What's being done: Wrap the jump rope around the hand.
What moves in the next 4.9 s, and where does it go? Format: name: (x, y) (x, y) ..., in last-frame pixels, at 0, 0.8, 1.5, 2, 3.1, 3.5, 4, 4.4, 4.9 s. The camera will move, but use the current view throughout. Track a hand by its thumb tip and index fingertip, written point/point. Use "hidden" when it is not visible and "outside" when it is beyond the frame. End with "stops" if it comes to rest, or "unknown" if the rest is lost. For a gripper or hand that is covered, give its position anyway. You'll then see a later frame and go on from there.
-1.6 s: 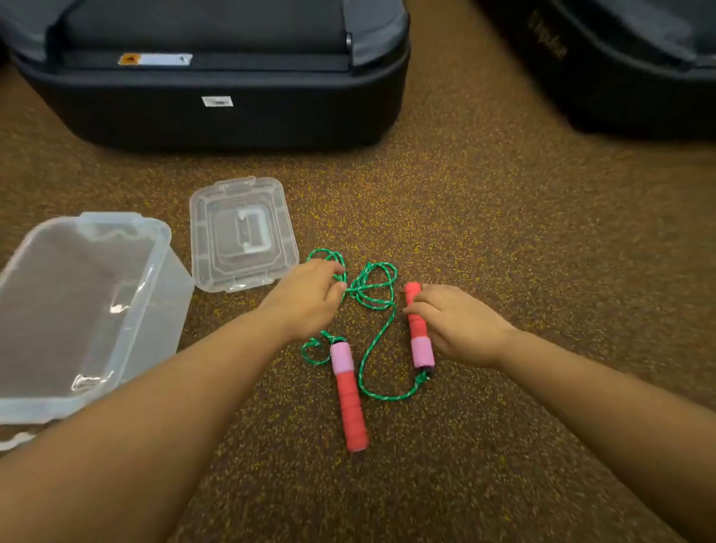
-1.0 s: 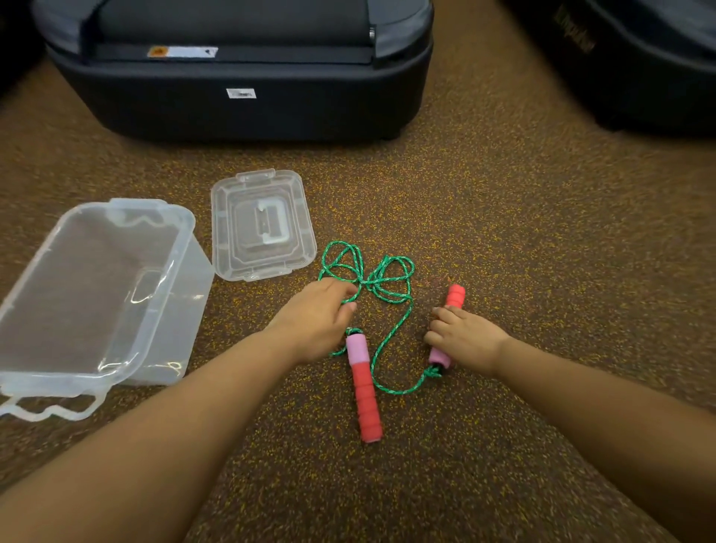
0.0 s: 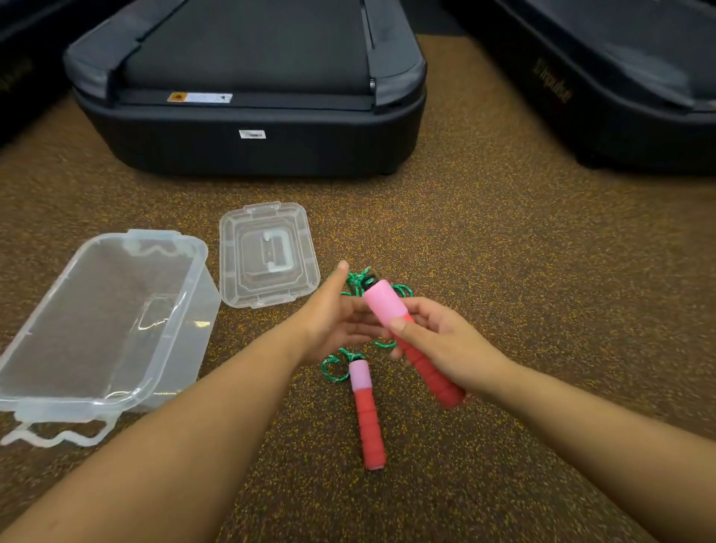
green jump rope with red and pink handles: (378, 327) (352, 346) (355, 346) (350, 353) (348, 341) (353, 342) (346, 340) (341, 336) (347, 339)
left hand: (348, 265)/(394, 316) (362, 250)/(399, 269) (379, 249)/(423, 281) (380, 260)/(421, 296) (342, 240)/(381, 301) (385, 274)/(401, 308) (334, 227)/(362, 249) (344, 241)/(374, 318) (363, 248)/(389, 261)
right hand: (390, 326)/(382, 312) (340, 385)/(343, 371) (373, 328)/(359, 310) (375, 308)/(366, 296) (385, 255)/(376, 277) (391, 260)/(387, 281) (350, 338)/(341, 350) (378, 257)/(377, 290) (384, 274)/(387, 303)

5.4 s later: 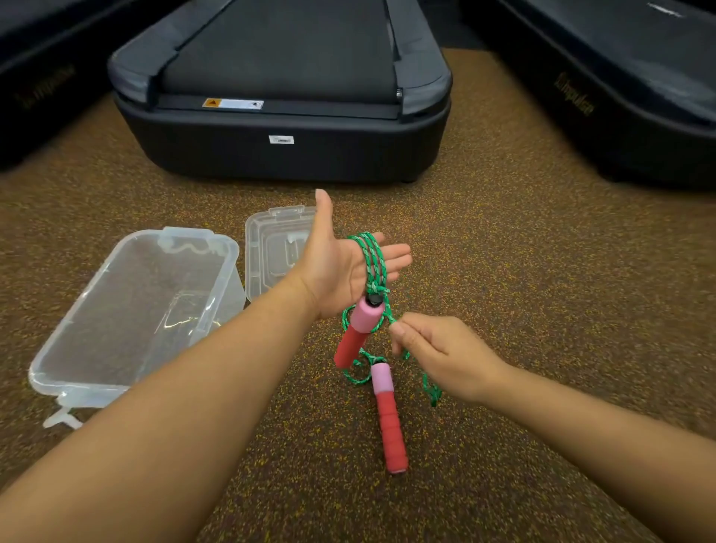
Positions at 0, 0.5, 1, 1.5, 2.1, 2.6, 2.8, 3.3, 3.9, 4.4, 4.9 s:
green jump rope with red and pink handles: (373, 325) (378, 338) (376, 331) (366, 316) (378, 329) (364, 313) (362, 311) (356, 307) (381, 321) (367, 303) (377, 317)
left hand: (323, 192)/(389, 238) (388, 229)/(423, 343) (397, 236)/(429, 257) (345, 198)/(392, 239) (418, 262)/(447, 296) (359, 199)/(392, 213) (348, 194)/(378, 204) (331, 196)/(367, 222) (422, 238)/(447, 283) (353, 182)/(397, 218) (378, 196)/(412, 313)
right hand: (392, 327)/(396, 352) (413, 260)/(423, 295) (412, 280)/(402, 313) (372, 312)/(368, 338) (421, 244)/(423, 272) (400, 302)/(381, 323) (403, 306)/(380, 325) (386, 321)/(387, 326) (424, 247)/(424, 274) (386, 314)/(385, 340) (411, 237)/(419, 263)

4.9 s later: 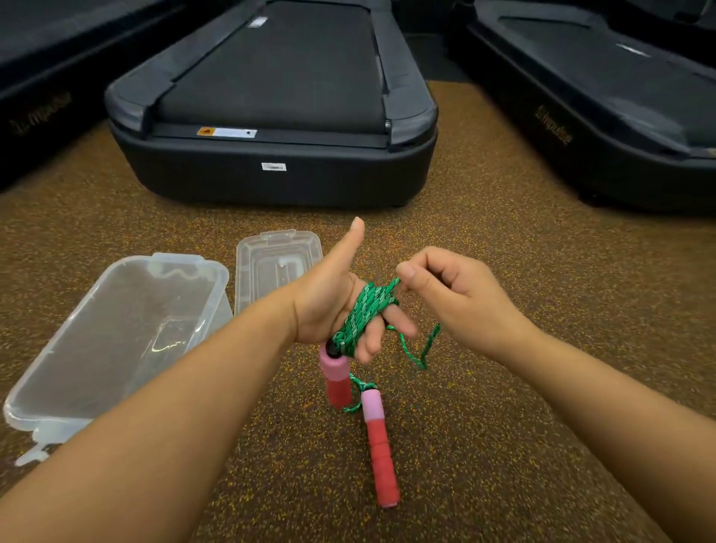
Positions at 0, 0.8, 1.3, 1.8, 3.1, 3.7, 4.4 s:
green jump rope with red and pink handles: (364, 347) (361, 329) (354, 338) (368, 345) (352, 336) (358, 345) (342, 296)
left hand: (365, 227)/(399, 342) (309, 197)/(396, 256) (346, 218)/(386, 279) (394, 243)/(421, 349) (356, 228)/(394, 332) (401, 277)/(419, 323) (330, 185)/(340, 211)
right hand: (396, 267)/(404, 292) (370, 341)/(363, 360) (369, 314)/(363, 338) (407, 255)/(403, 276) (375, 283)/(370, 311) (410, 253)/(414, 288) (397, 342)/(386, 360)

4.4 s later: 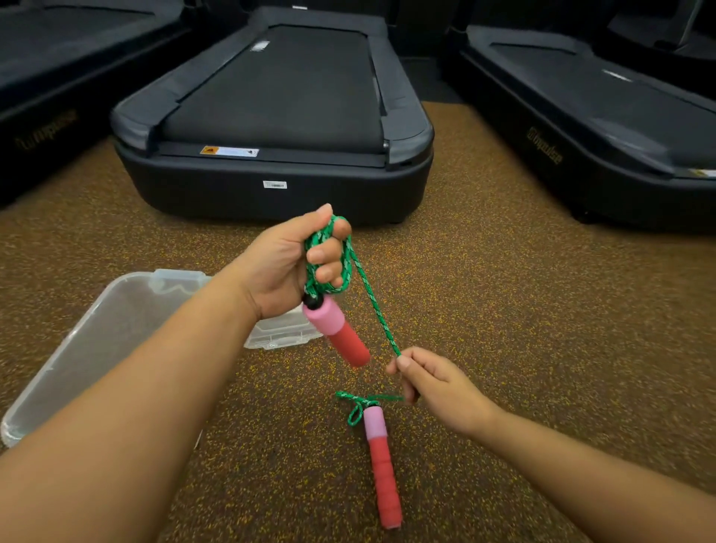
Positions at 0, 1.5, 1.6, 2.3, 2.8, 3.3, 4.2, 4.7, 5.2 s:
green jump rope with red and pink handles: (345, 313) (347, 310) (344, 308) (366, 352) (359, 318) (356, 312) (365, 327) (375, 306) (350, 279)
left hand: (334, 207)/(344, 232) (341, 221)/(370, 245) (334, 218)/(365, 254) (391, 251)/(409, 370) (378, 230)/(411, 266) (330, 205)/(373, 253) (406, 262)/(406, 349) (388, 247)/(412, 252) (354, 208)/(374, 213)
right hand: (398, 358)/(387, 377) (350, 356)/(354, 376) (342, 355)/(352, 373) (400, 258)/(403, 266) (406, 300)/(393, 330) (366, 342)/(355, 366) (432, 229)/(430, 297) (417, 261)/(406, 293) (387, 316)/(374, 324)

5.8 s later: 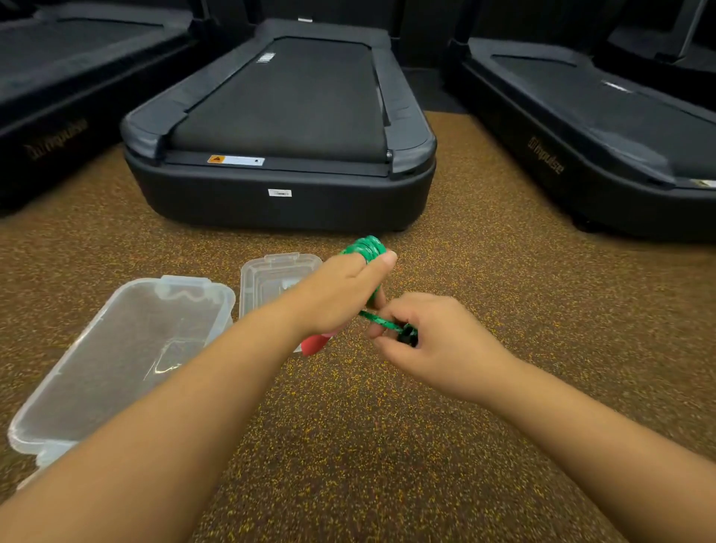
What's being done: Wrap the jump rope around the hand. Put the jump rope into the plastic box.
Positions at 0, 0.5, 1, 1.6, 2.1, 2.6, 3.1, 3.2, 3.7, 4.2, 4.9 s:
green jump rope with red and pink handles: (364, 280) (377, 342) (373, 357) (389, 331) (383, 300) (279, 274) (110, 286) (98, 296) (140, 356) (166, 373) (161, 379)
left hand: (393, 249)/(389, 296) (426, 297)/(383, 327) (378, 379)/(373, 362) (386, 314)/(384, 300) (385, 262)/(399, 250) (290, 226)/(302, 221) (172, 239)/(186, 231) (160, 254)/(174, 249) (180, 317)/(185, 312) (191, 341)/(197, 337) (155, 363)/(156, 353)
right hand: (371, 338)/(370, 335) (401, 337)/(394, 267) (386, 363)/(365, 332) (394, 324)/(396, 318) (398, 277)/(389, 252) (284, 377)/(281, 336) (89, 359)/(120, 330) (83, 368)/(111, 345) (124, 411)/(134, 401) (168, 401)/(212, 379) (144, 406)/(196, 371)

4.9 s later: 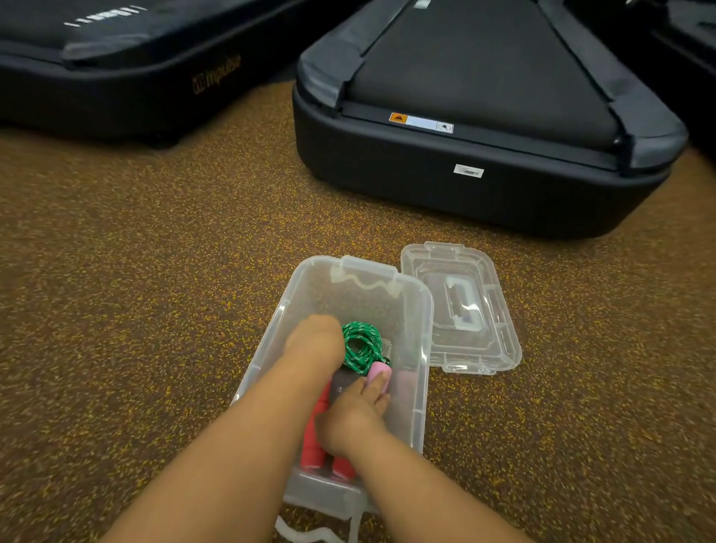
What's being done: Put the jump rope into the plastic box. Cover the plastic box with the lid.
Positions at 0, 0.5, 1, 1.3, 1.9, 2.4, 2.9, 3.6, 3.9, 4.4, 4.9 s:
green jump rope with red and pink handles: (352, 383) (356, 381) (366, 382) (397, 398) stops
clear plastic lid with handle: (460, 307) (460, 307) (460, 307) (460, 307) (460, 307) (466, 308) (464, 319) (549, 363) (627, 368) (592, 353) (408, 352)
left hand: (326, 351)/(321, 337) (326, 350)/(319, 346) (334, 353)/(322, 348) (352, 330)/(351, 320) (446, 354)/(459, 314) (466, 375)/(466, 339) (445, 394)/(447, 371) (542, 386)/(533, 360) (651, 349)/(653, 324) (553, 354)/(535, 320) (351, 315)/(352, 328)
right hand: (324, 405)/(370, 372) (322, 418)/(363, 384) (325, 395)/(335, 365) (462, 367)/(451, 331) (523, 435)/(508, 383) (498, 400)/(488, 353) (513, 396)/(485, 370) (647, 386)/(623, 369) outside outside (504, 376)/(512, 333)

